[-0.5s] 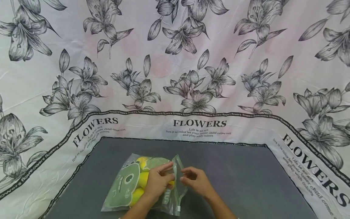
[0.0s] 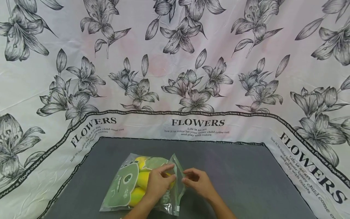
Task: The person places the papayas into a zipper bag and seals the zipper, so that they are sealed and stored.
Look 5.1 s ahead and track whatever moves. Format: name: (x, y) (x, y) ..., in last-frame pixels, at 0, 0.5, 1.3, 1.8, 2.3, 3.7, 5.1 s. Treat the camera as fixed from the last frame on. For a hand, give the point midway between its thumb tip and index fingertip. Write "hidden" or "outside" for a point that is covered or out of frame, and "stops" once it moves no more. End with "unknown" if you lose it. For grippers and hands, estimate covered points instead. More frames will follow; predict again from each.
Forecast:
clear and green zipper bag of yellow papayas: (143, 182) (143, 183) (143, 184) (143, 184) (144, 184) (147, 180) (149, 177)
left hand: (178, 169) (177, 170) (172, 185) (174, 200) (175, 195) (178, 186) (175, 193)
right hand: (185, 175) (188, 181) (187, 191) (183, 197) (178, 199) (183, 177) (185, 164)

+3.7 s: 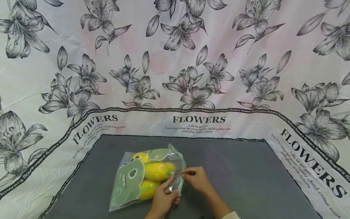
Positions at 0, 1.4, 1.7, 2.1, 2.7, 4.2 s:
clear and green zipper bag of yellow papayas: (149, 176) (151, 174) (151, 174) (151, 173) (152, 171) (152, 168)
left hand: (179, 182) (177, 189) (176, 188) (176, 187) (175, 186) (173, 183)
right hand: (184, 174) (187, 161) (186, 159) (187, 157) (187, 152) (190, 139)

